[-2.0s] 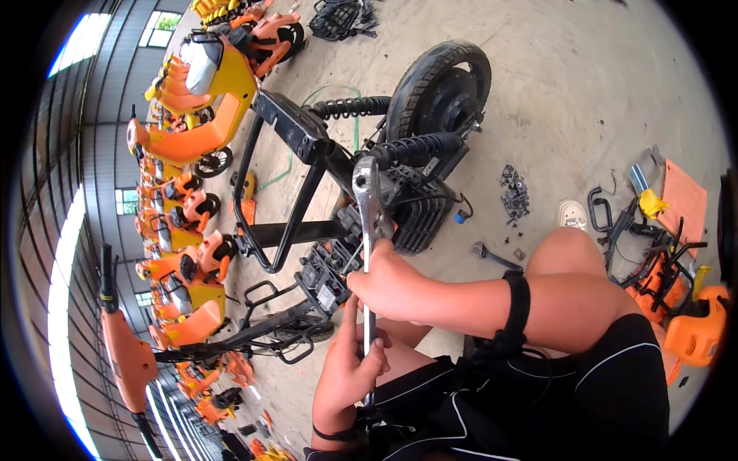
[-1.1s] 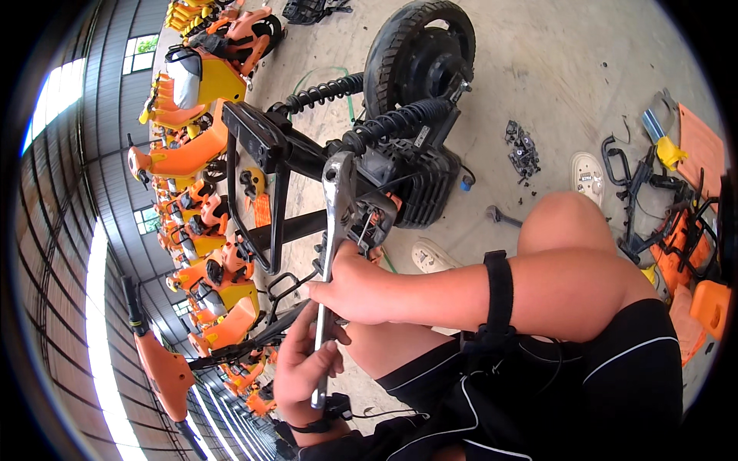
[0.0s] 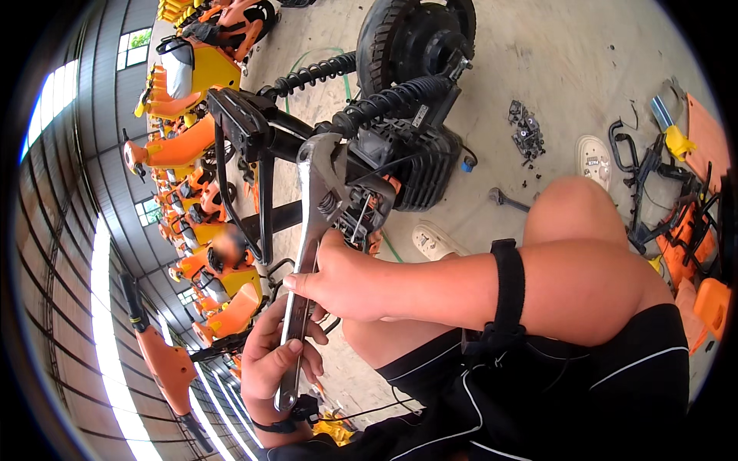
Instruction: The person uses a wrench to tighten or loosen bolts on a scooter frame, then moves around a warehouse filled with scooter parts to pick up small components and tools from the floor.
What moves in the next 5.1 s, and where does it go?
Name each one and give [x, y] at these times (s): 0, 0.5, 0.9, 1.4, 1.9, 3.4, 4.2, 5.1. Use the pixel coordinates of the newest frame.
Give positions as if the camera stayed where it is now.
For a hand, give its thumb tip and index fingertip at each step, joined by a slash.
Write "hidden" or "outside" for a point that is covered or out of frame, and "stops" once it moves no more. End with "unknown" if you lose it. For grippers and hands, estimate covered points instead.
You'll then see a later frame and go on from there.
large silver adjustable wrench: [307, 254] [288, 254] [297, 244] [312, 233] [304, 231] [329, 225] [394, 215] [346, 234]
left hand: [299, 345]/[298, 297] [262, 340]/[270, 287] [275, 330]/[280, 284] [306, 328]/[299, 288] [295, 308]/[297, 304] [333, 288]/[334, 297] [415, 262]/[413, 261] [355, 318]/[353, 311]
right hand: [295, 277]/[322, 267] [268, 256]/[270, 275] [278, 251]/[283, 271] [291, 263]/[307, 277] [281, 255]/[319, 249] [320, 255]/[333, 239] [387, 235]/[402, 221] [330, 273]/[333, 255]

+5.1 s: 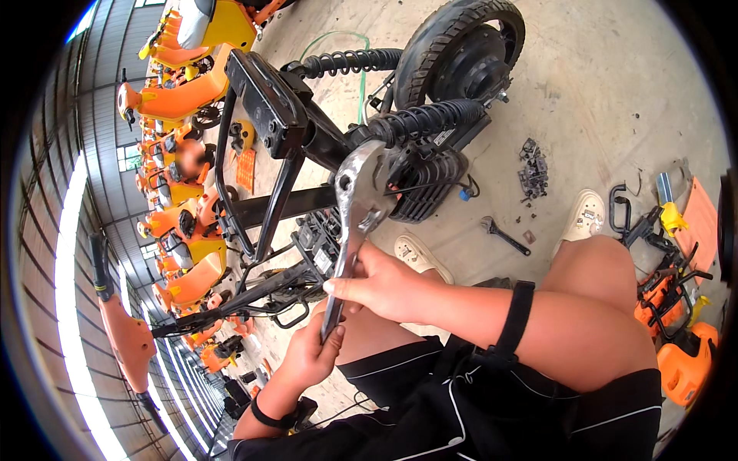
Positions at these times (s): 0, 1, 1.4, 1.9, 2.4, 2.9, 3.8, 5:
large silver adjustable wrench: [349, 242] [326, 235] [324, 231] [339, 228] [399, 213] [438, 213] [483, 236] [473, 230]
left hand: [344, 329]/[340, 320] [312, 320]/[308, 321] [317, 305]/[315, 304] [337, 293]/[336, 295] [440, 260]/[435, 248] [378, 224]/[368, 215] [394, 161]/[335, 134] [358, 160]/[356, 136]
right hand: [330, 284]/[333, 263] [304, 268]/[315, 261] [307, 265]/[330, 246] [327, 263]/[353, 240] [405, 237]/[418, 219] [428, 228]/[419, 228] [478, 250]/[461, 231] [439, 202]/[460, 220]

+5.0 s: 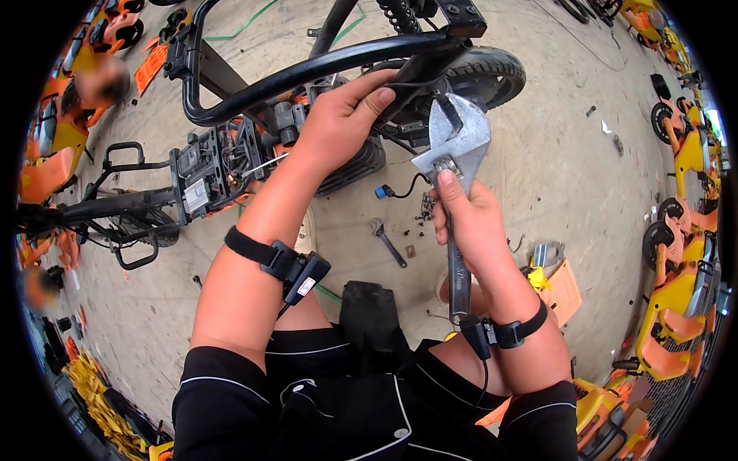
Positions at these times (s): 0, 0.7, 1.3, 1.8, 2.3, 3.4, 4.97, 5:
large silver adjustable wrench: [457, 210] [460, 203] [442, 197] [448, 201] [448, 202] [443, 207] stops
left hand: [393, 92]/[391, 73] [391, 92]/[391, 75] [372, 99]/[375, 82] [377, 100]/[382, 81] [390, 92]/[388, 76] [398, 90]/[399, 76] stops
right hand: [446, 171]/[437, 198] [449, 167]/[445, 198] [426, 164]/[427, 180] [436, 167]/[439, 189] [436, 165]/[439, 187] [442, 162]/[437, 187] [432, 156]/[435, 183] [431, 156]/[435, 183]

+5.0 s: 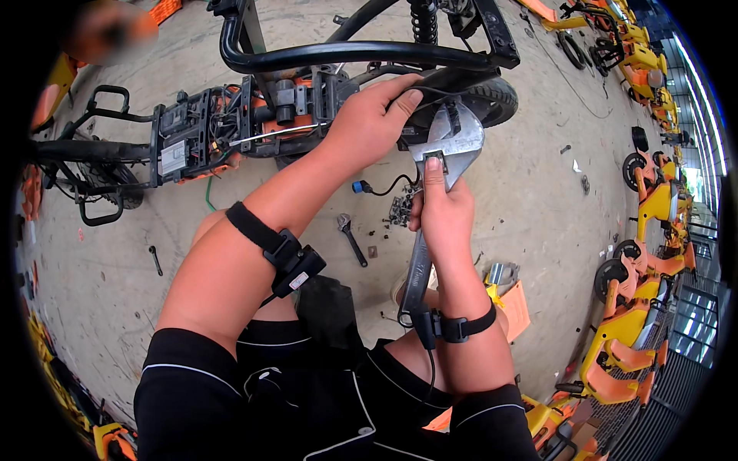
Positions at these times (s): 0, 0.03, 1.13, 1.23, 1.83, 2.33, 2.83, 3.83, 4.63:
large silver adjustable wrench: [430, 205] [430, 206] [442, 165] [447, 166] [464, 171] [454, 156] [455, 161] [461, 148] [453, 162]
left hand: [420, 96]/[417, 81] [419, 96]/[416, 81] [421, 100]/[419, 85] [423, 102]/[422, 86] [450, 135]/[434, 83] [449, 131]/[439, 89] [452, 129]/[436, 87] [450, 129]/[444, 85] [446, 130]/[438, 88]
right hand: [432, 160]/[427, 186] [432, 160]/[428, 186] [412, 154]/[424, 147] [418, 158]/[427, 150] [434, 165]/[443, 150] [425, 160]/[432, 135] [445, 157]/[443, 150] [428, 152]/[436, 131] [437, 176]/[445, 180]

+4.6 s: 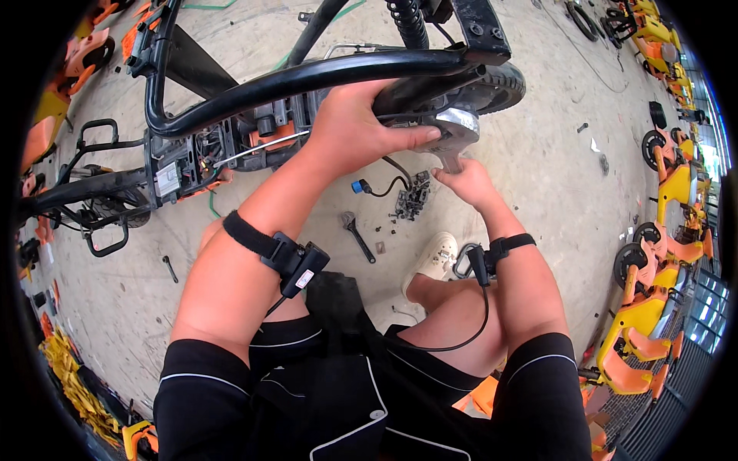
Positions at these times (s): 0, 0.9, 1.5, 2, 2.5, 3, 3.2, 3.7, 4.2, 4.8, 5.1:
large silver adjustable wrench: [453, 156] [457, 146] [441, 151] [427, 157] [407, 168] [422, 161] [424, 163] [486, 191] [443, 226] [374, 223] [367, 199]
left hand: [430, 135]/[417, 84] [430, 134]/[407, 89] [419, 123]/[397, 83] [392, 122]/[373, 89] [381, 124]/[365, 88] [373, 133]/[360, 87] [370, 135]/[355, 86] [389, 135]/[373, 81] [393, 120]/[381, 93] [391, 130]/[389, 103] [384, 123]/[378, 94]
right hand: [436, 172]/[446, 174] [458, 163]/[468, 166] [414, 163]/[418, 153] [402, 162]/[411, 168] [386, 181]/[394, 179] [399, 166]/[406, 165] [400, 166]/[409, 169] [468, 180]/[471, 178] [427, 198]/[428, 205] [371, 197]/[369, 197] [348, 238]/[356, 237]

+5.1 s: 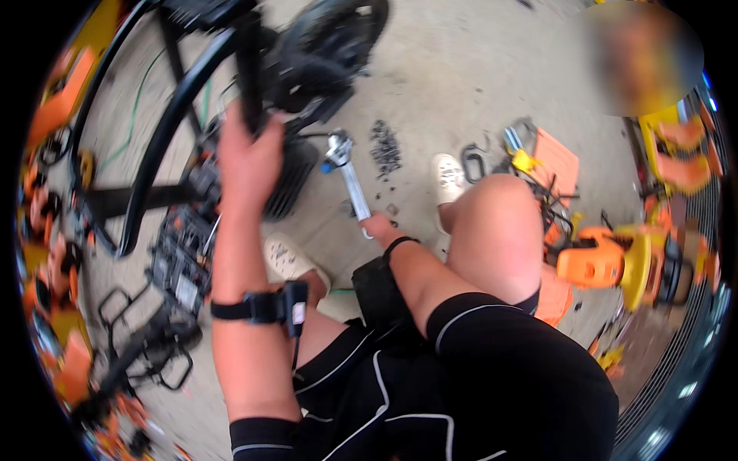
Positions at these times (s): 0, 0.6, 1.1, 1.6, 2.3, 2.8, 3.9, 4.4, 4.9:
large silver adjustable wrench: [352, 182] [362, 194] [362, 194] [362, 194] [362, 194] [362, 194] [362, 194] [362, 194] hidden
left hand: [278, 116]/[258, 100] [240, 114]/[220, 104] [228, 106]/[209, 105] [224, 102]/[207, 101] [225, 90]/[209, 96] [240, 91]/[223, 89] [252, 109]/[231, 99] [285, 137]/[265, 109] [231, 342]/[224, 329]
right hand: [360, 224]/[366, 219] [364, 217]/[367, 217] [462, 242]/[468, 236] [551, 269]/[544, 281] [574, 276]/[568, 257] [629, 176]/[625, 164] [521, 355]/[524, 365] [544, 190]/[555, 181] [163, 166]/[134, 120]

